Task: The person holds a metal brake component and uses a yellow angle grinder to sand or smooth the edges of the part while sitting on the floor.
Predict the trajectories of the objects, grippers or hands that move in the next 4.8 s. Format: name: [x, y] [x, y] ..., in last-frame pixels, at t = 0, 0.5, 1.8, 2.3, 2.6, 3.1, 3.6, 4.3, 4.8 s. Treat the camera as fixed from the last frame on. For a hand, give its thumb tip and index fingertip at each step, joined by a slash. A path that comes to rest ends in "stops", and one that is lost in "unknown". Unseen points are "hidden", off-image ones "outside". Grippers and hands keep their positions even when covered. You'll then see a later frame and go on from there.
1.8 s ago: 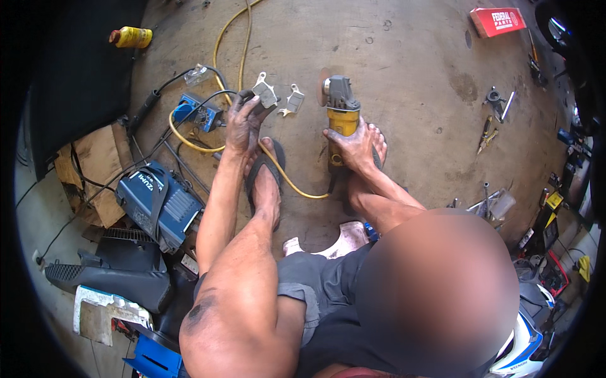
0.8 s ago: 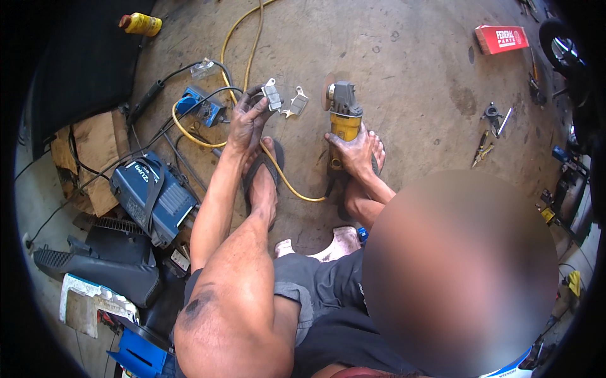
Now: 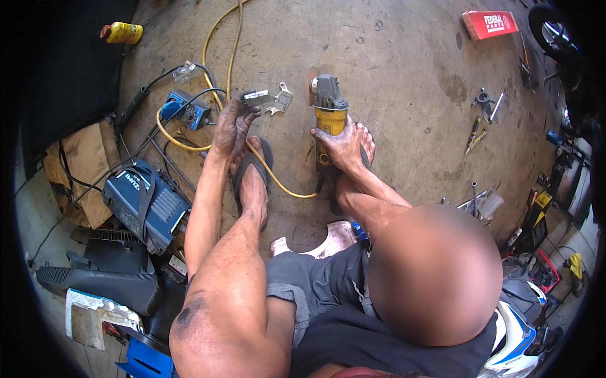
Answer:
metal brake pad: [258, 97] [256, 109] [273, 94] [287, 97] [288, 98] [291, 97] stops
left hand: [244, 100]/[252, 91] [259, 106]/[252, 96] [263, 98]/[262, 92] [280, 100]/[276, 102] [283, 101]/[275, 103] [285, 103]/[279, 101] [285, 108]/[283, 98] stops

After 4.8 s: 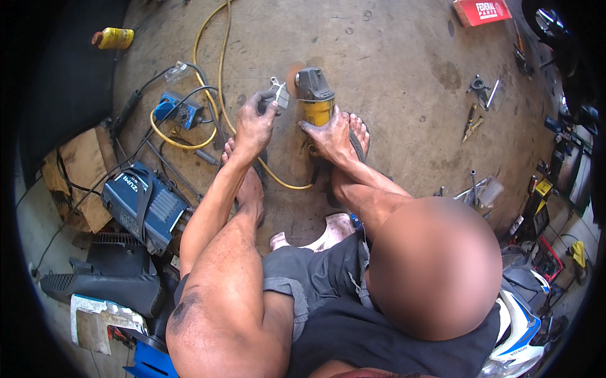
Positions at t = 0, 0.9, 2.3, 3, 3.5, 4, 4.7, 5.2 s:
metal brake pad: [280, 94] [275, 94] [272, 96] [270, 89] [272, 88] [272, 90] [273, 91] [271, 86]
left hand: [273, 103]/[271, 94] [271, 101]/[271, 94] [266, 105]/[265, 96] [265, 93]/[265, 86] [267, 93]/[265, 86] [267, 95]/[267, 88] [269, 97]/[266, 90] [264, 91]/[263, 84]

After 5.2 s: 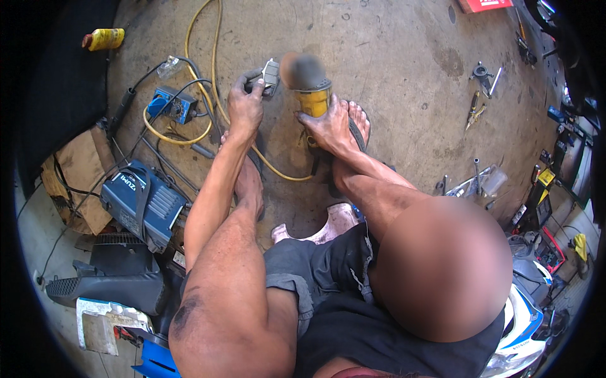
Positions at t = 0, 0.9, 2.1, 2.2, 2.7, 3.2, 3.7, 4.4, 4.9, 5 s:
metal brake pad: [271, 75] [273, 74] [274, 77] [274, 77] [275, 79] [275, 82] [275, 83] [269, 88] stops
left hand: [263, 80]/[263, 73] [268, 80]/[268, 72] [269, 85]/[269, 78] [268, 86]/[268, 78] [270, 87]/[269, 80] [270, 89]/[270, 81] [269, 92]/[268, 84] [260, 99]/[260, 90] [259, 96]/[262, 85] [258, 95]/[261, 84]

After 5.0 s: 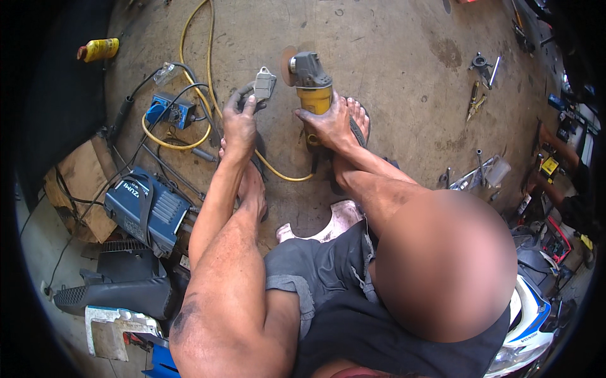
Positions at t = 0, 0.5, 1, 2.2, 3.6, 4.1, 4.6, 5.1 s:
left hand: [255, 96]/[257, 85] [259, 88]/[260, 77] [263, 91]/[262, 81] [261, 96]/[260, 87] [266, 99]/[267, 90] stops

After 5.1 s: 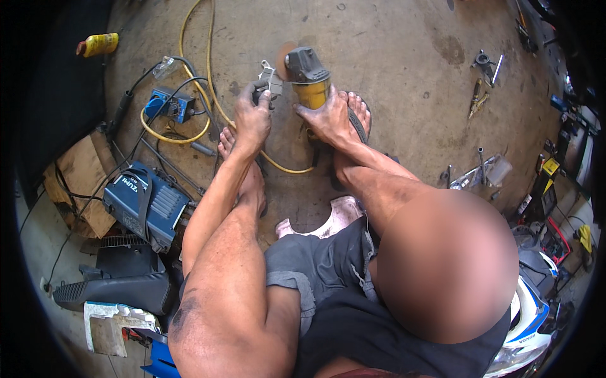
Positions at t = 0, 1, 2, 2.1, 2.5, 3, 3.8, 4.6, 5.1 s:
metal brake pad: [272, 80] [268, 78] [269, 60] [269, 59] [269, 60] [271, 66] [272, 66] [249, 65] [253, 69]
left hand: [268, 93]/[267, 85] [261, 88]/[261, 80] [264, 73]/[263, 65] [264, 73]/[263, 65] [263, 75]/[262, 67] [265, 79]/[264, 73] [265, 79]/[264, 72] [250, 79]/[248, 67] [258, 82]/[249, 73]

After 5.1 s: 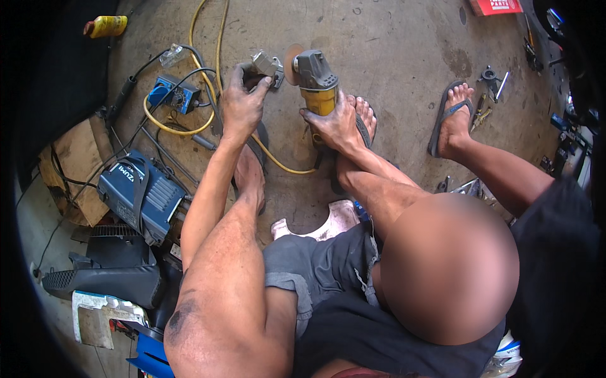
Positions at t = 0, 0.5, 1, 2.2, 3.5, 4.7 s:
metal brake pad: [264, 65] [270, 64] [273, 68] [275, 75] stops
left hand: [267, 78]/[259, 69] [272, 77]/[265, 70] [274, 81]/[266, 75] [278, 90]/[267, 83] [282, 95]/[270, 87] [282, 96]/[271, 89]

